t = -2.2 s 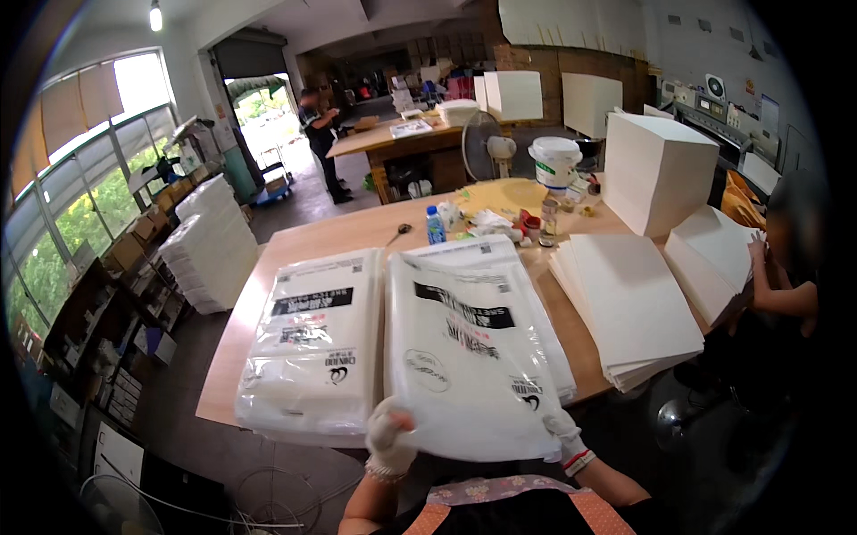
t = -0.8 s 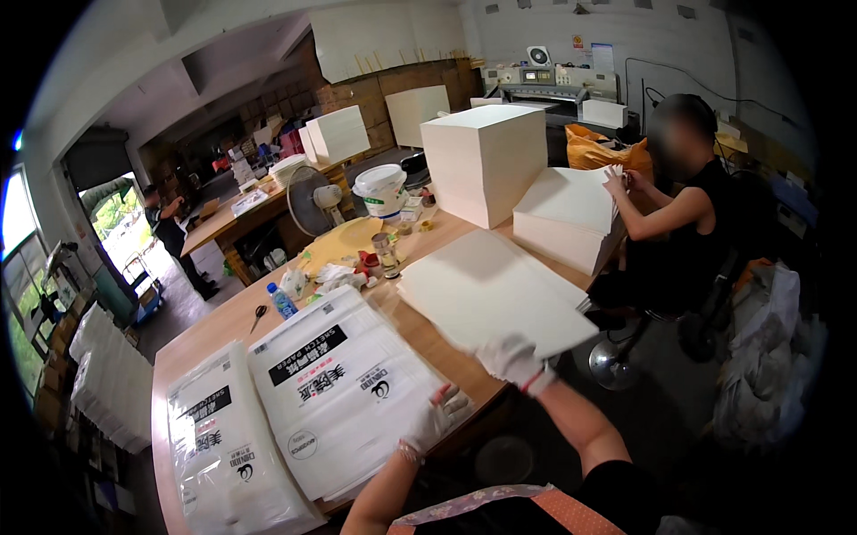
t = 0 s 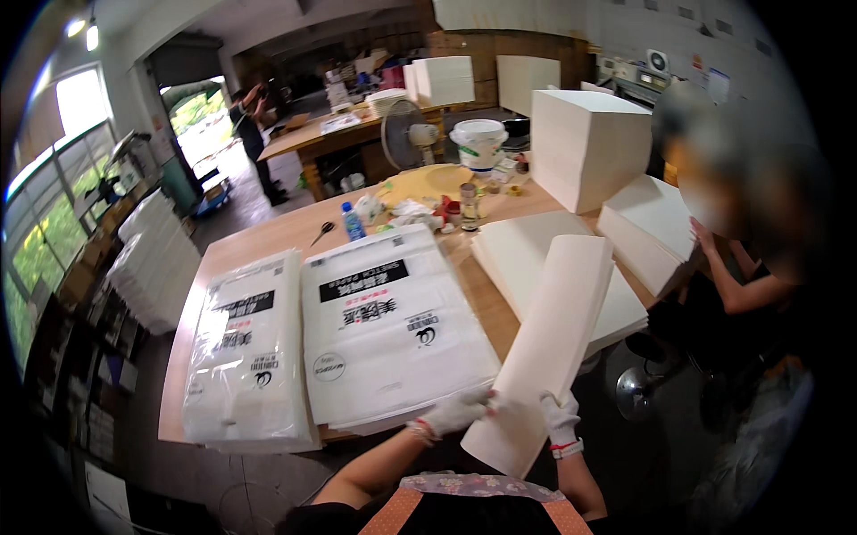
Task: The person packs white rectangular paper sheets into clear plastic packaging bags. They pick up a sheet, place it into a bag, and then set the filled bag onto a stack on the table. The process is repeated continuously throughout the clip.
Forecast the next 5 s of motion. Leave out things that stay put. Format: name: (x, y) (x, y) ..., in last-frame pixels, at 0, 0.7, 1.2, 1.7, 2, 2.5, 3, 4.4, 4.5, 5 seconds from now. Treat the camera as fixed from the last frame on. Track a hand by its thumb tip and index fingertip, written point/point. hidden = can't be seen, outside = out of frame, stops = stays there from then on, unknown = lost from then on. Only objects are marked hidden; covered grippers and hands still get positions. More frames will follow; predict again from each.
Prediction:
white paper sheets: (546, 350) (441, 414) (467, 385) (430, 381) (409, 373) hidden hidden hidden hidden hidden
printed clear plastic bag: (386, 321) (376, 313) (374, 321) (416, 317) (417, 359) (411, 356) (248, 318) (246, 346) stops
white paper sheets: hidden hidden hidden hidden hidden (553, 276) (553, 276) (534, 330) (524, 357) (536, 356)
left hand: (491, 419)/(486, 402) (396, 298)/(397, 302) (492, 355)/(498, 340) (384, 408)/(392, 400) (360, 459)/(365, 442) (344, 454)/(348, 454) (179, 412)/(169, 397) (484, 373)/(494, 367) (463, 385)/(473, 375) (462, 421)/(461, 399)
right hand: (544, 395)/(546, 386) (498, 475)/(514, 468) (495, 398)/(511, 394) (523, 378)/(527, 374) (523, 449)/(518, 445) (538, 416)/(537, 417) (331, 390)/(327, 389) (524, 395)/(515, 383) (564, 380)/(554, 379) (539, 397)/(543, 389)

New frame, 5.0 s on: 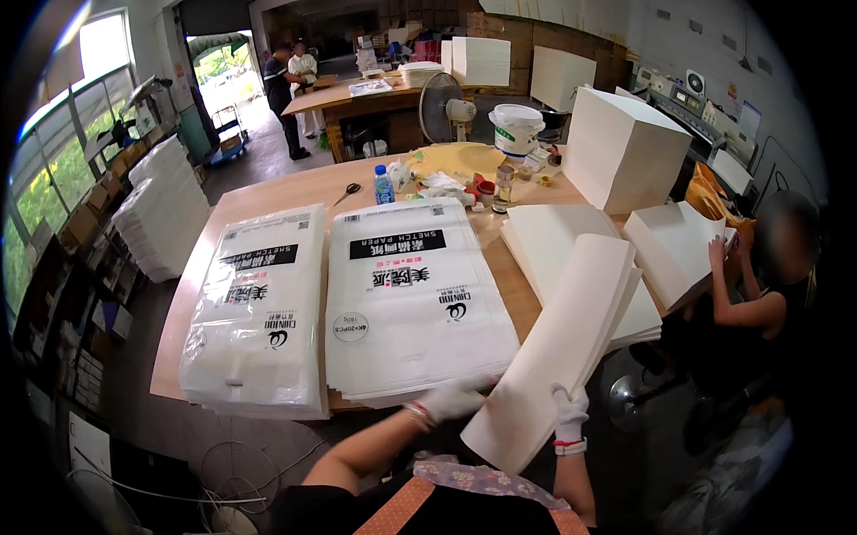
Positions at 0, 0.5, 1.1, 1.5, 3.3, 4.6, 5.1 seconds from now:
white paper sheets: (556, 348) (520, 377) (509, 369) (453, 361) hidden hidden hidden
printed clear plastic bag: (412, 294) (402, 291) (416, 280) (445, 290) (263, 295) stops
white paper sheets: (552, 247) (552, 247) (552, 247) (552, 247) (552, 247) (583, 358) (557, 342)
printed clear plastic bag: hidden hidden (346, 311) (346, 311) (346, 311) (346, 311) (411, 293)
left hand: (483, 402)/(482, 380) (437, 325)/(438, 327) (519, 313)/(527, 299) (449, 368)/(457, 356) (207, 376)/(207, 374) (509, 409)/(515, 371) (416, 349)/(410, 343)
right hand: (556, 388)/(561, 381) (538, 443)/(540, 440) (521, 387)/(528, 379) (527, 328)/(535, 310) (323, 377)/(321, 372) (574, 377)/(559, 373) (565, 399)/(563, 391)

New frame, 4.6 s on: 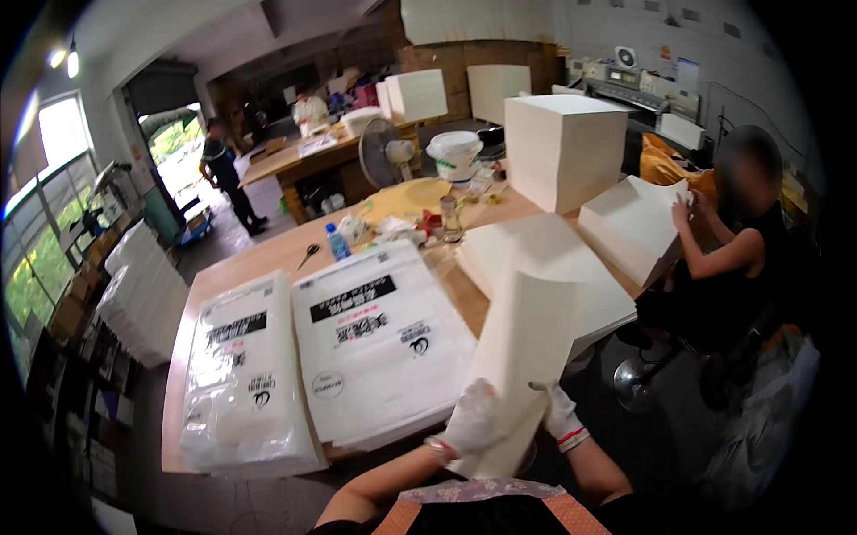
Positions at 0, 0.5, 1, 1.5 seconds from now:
white paper sheets: (522, 368) (522, 357) (459, 417) (435, 377)
printed clear plastic bag: (378, 341) (375, 340) (371, 325) (387, 327)
left hand: (491, 427)/(488, 390) (392, 390)/(387, 385) (369, 264)/(373, 261) (459, 364)/(458, 349)
right hand: (553, 381)/(539, 380) (541, 405)/(537, 398) (487, 453)/(502, 447) (471, 386)/(473, 371)

